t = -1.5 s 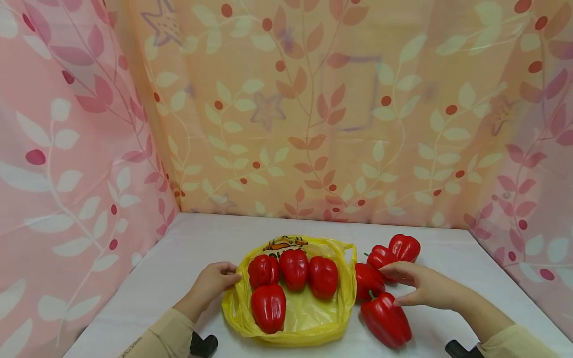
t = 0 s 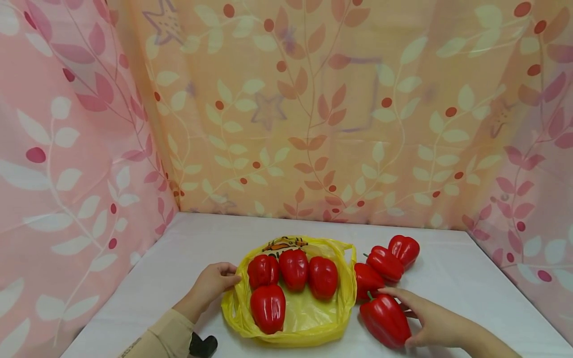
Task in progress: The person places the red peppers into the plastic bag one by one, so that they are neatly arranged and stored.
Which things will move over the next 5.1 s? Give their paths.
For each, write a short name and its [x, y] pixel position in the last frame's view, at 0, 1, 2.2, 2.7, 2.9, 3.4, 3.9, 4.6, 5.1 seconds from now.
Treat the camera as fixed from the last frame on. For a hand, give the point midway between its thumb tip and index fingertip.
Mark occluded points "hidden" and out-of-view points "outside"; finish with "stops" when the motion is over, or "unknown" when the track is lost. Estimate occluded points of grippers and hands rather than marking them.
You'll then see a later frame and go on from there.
red bell pepper: [385, 320] [387, 322] [383, 281] [355, 272] [343, 273] [320, 284] [311, 298] [297, 310] [289, 314]
right hand: [391, 319] [393, 319] [389, 283] [359, 271] [347, 272] [323, 284] [312, 297] [298, 313] [290, 316]

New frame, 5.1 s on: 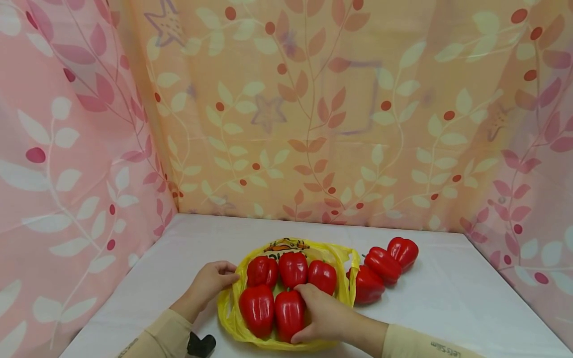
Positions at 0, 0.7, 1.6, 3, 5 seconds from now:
red bell pepper: [368, 284] [368, 284] [368, 284] [368, 284] [380, 298]
right hand: [290, 317] [287, 313] [300, 291] [369, 262] [377, 295]

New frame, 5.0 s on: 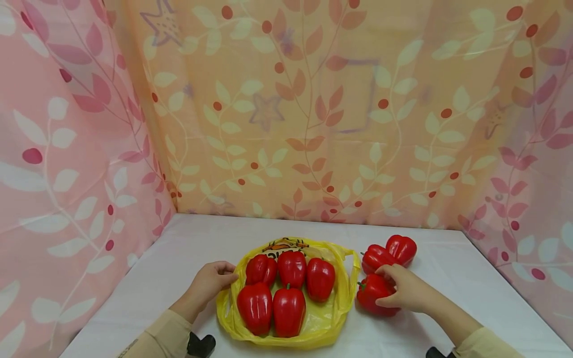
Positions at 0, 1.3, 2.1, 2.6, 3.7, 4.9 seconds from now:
red bell pepper: [379, 295] [384, 302] [384, 305] [382, 303] [376, 295] [348, 268]
right hand: [375, 293] [388, 299] [390, 303] [386, 303] [381, 296] [351, 270]

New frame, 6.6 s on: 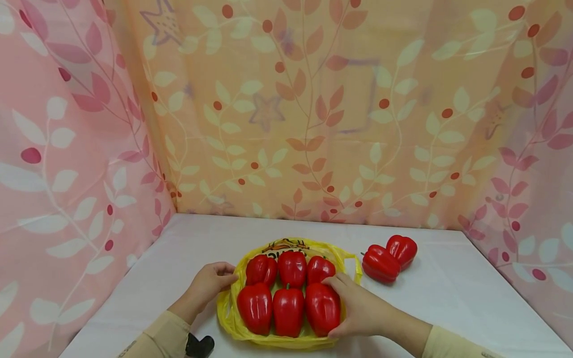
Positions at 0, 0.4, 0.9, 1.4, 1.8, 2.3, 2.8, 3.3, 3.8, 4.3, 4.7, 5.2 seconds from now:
right hand: [322, 309] [322, 310] [321, 313] [320, 315] [321, 314] [326, 304] [340, 287] [368, 265] [382, 264] [384, 269] [380, 273] [380, 266]

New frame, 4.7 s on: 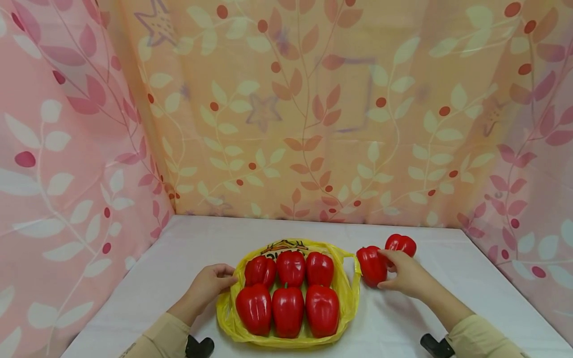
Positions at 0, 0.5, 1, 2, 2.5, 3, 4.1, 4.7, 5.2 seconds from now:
red bell pepper: [372, 266] [371, 265] [370, 265] [370, 265] [372, 262] [375, 256] [354, 235] [313, 245] [286, 259]
right hand: [379, 272] [379, 265] [373, 264] [372, 266] [374, 264] [380, 257] [358, 237] [316, 245] [288, 258]

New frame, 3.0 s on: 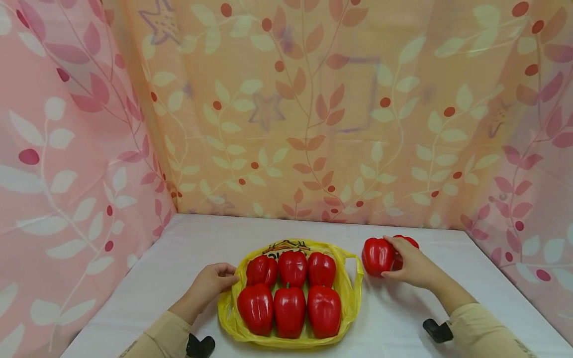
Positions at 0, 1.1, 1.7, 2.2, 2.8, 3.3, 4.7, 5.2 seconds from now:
red bell pepper: [378, 257] [357, 236] [316, 245] [288, 259] [278, 268] stops
right hand: [383, 258] [361, 238] [319, 246] [290, 258] [277, 266] [274, 268] [334, 234] [367, 227]

